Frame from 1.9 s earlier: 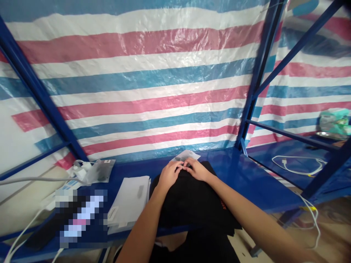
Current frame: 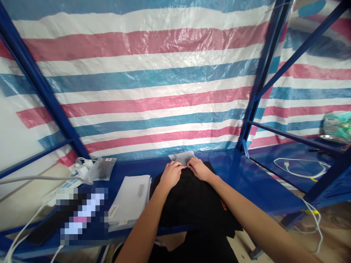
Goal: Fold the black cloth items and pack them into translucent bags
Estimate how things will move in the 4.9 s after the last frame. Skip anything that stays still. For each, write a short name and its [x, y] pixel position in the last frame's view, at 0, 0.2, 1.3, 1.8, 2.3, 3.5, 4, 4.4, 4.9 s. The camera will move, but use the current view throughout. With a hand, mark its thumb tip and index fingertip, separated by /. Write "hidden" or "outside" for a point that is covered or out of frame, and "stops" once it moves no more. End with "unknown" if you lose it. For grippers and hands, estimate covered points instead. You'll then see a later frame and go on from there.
translucent plastic bag: [182, 158] [182, 158] [181, 158] [182, 158] [181, 158] [191, 153] [190, 162] [184, 158] [182, 163]
black cloth item: hidden hidden hidden [181, 163] [181, 162] [187, 155] [188, 163] [187, 159] [187, 162]
left hand: [180, 171]/[186, 169] [180, 170]/[186, 168] [179, 163]/[179, 164] [173, 165]/[179, 161] [169, 165]/[177, 160] [177, 161]/[176, 155] [178, 163]/[180, 168] [171, 160]/[173, 166] [170, 160]/[171, 168]
right hand: [190, 166]/[187, 168] [189, 166]/[187, 168] [192, 161]/[190, 163] [191, 163]/[189, 163] [192, 161]/[189, 161] [190, 158]/[189, 154] [187, 164]/[186, 161] [190, 157]/[189, 158] [189, 158]/[188, 161]

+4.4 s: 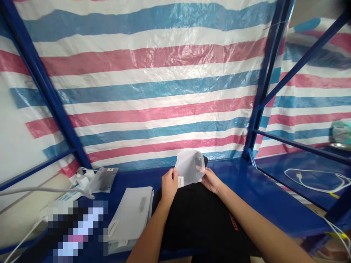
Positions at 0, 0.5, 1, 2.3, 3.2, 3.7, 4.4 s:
translucent plastic bag: [189, 168] [188, 174] [185, 176] [179, 173] [175, 171] [186, 167] [181, 171]
black cloth item: [192, 169] [192, 173] [192, 173] [197, 167] [194, 168] [202, 165] [191, 183]
left hand: [176, 170]/[178, 177] [174, 171]/[176, 179] [174, 169]/[173, 180] [171, 167]/[170, 164] [177, 176]/[170, 161] [181, 178]/[188, 169] [181, 177]/[186, 176]
right hand: [196, 168]/[194, 169] [195, 169]/[193, 171] [193, 170]/[192, 172] [198, 166]/[195, 167] [197, 166]/[192, 169] [200, 164]/[196, 163] [192, 192]/[184, 176]

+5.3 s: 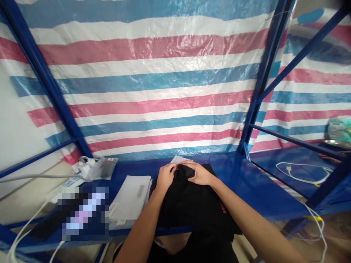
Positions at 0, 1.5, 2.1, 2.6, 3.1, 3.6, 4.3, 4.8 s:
translucent plastic bag: [179, 160] [163, 162] [132, 202] stops
black cloth item: [185, 172] [191, 159] [193, 160] [193, 157] [182, 159] [181, 162] [179, 158] [202, 155]
left hand: [176, 167]/[180, 166] [148, 172]/[159, 162] [140, 220]/[142, 200] [198, 165]/[192, 155] [190, 166]/[179, 153] [186, 166]/[182, 157] [168, 160]/[172, 157] [179, 162]/[178, 154]
right hand: [188, 179]/[178, 167] [194, 166]/[189, 153] [190, 161]/[190, 154] [195, 153]/[189, 154] [195, 153]/[188, 154] [187, 166]/[183, 160] [191, 159]/[190, 159] [207, 150]/[206, 145]

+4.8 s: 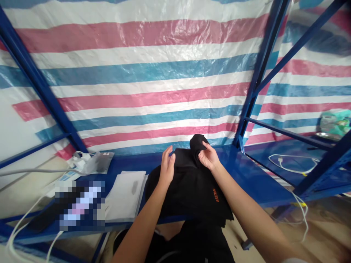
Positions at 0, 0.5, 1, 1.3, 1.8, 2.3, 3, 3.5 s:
black cloth item: [196, 148] [178, 157] [180, 150] [183, 179] [179, 185] [182, 185] [182, 182] [181, 177]
left hand: [173, 155]/[173, 148] [179, 157]/[175, 152] [170, 144]/[168, 138] [160, 177]/[154, 166] [155, 199]/[158, 191] [156, 179]/[158, 179] [156, 166]/[158, 163] [162, 160]/[162, 157]
right hand: [201, 143]/[200, 138] [195, 144]/[190, 144] [195, 162]/[190, 156] [201, 172]/[194, 163] [215, 213]/[206, 195] [224, 221]/[213, 201] [220, 188]/[216, 186] [202, 151]/[204, 151]

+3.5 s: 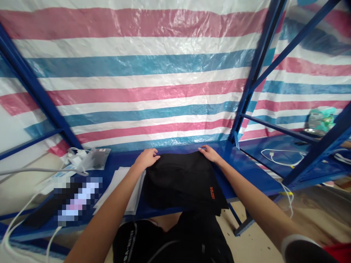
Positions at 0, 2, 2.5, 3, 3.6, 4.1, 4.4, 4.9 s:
translucent bag with black cloth inside: [96, 159] hidden hidden [177, 145] stops
right hand: [199, 147]/[201, 147] [191, 181]/[187, 174] [191, 181]/[186, 175] [182, 150]/[179, 141] [190, 150]/[187, 150] stops

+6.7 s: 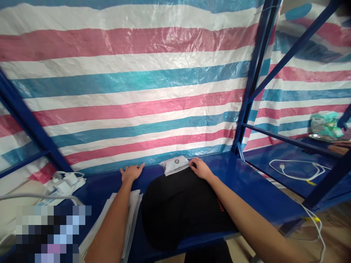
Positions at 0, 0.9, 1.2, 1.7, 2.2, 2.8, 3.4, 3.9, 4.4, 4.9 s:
translucent bag with black cloth inside: [175, 165] [174, 161] [172, 164] [177, 163] [178, 164] [178, 165] [179, 165] [183, 149] [183, 160] [182, 165]
stack of translucent bags: [119, 224] [119, 224] [119, 224] [119, 224] [119, 224] [119, 224] [122, 204] stops
left hand: [145, 164]/[139, 168] [182, 168]/[186, 164] [183, 169]/[184, 170] [166, 164]/[167, 166] [168, 168]/[170, 168] [141, 196]/[139, 179] [136, 199]/[133, 191] [165, 160]/[160, 155] [171, 167]/[174, 166] [168, 166]/[169, 166]
right hand: [192, 167]/[189, 166] [188, 165]/[185, 163] [187, 169]/[183, 167] [192, 161]/[190, 159] [187, 169]/[182, 167] [189, 167]/[183, 162] [189, 167]/[184, 158] [192, 156]/[193, 151] [183, 168]/[181, 164] [181, 175]/[178, 166]

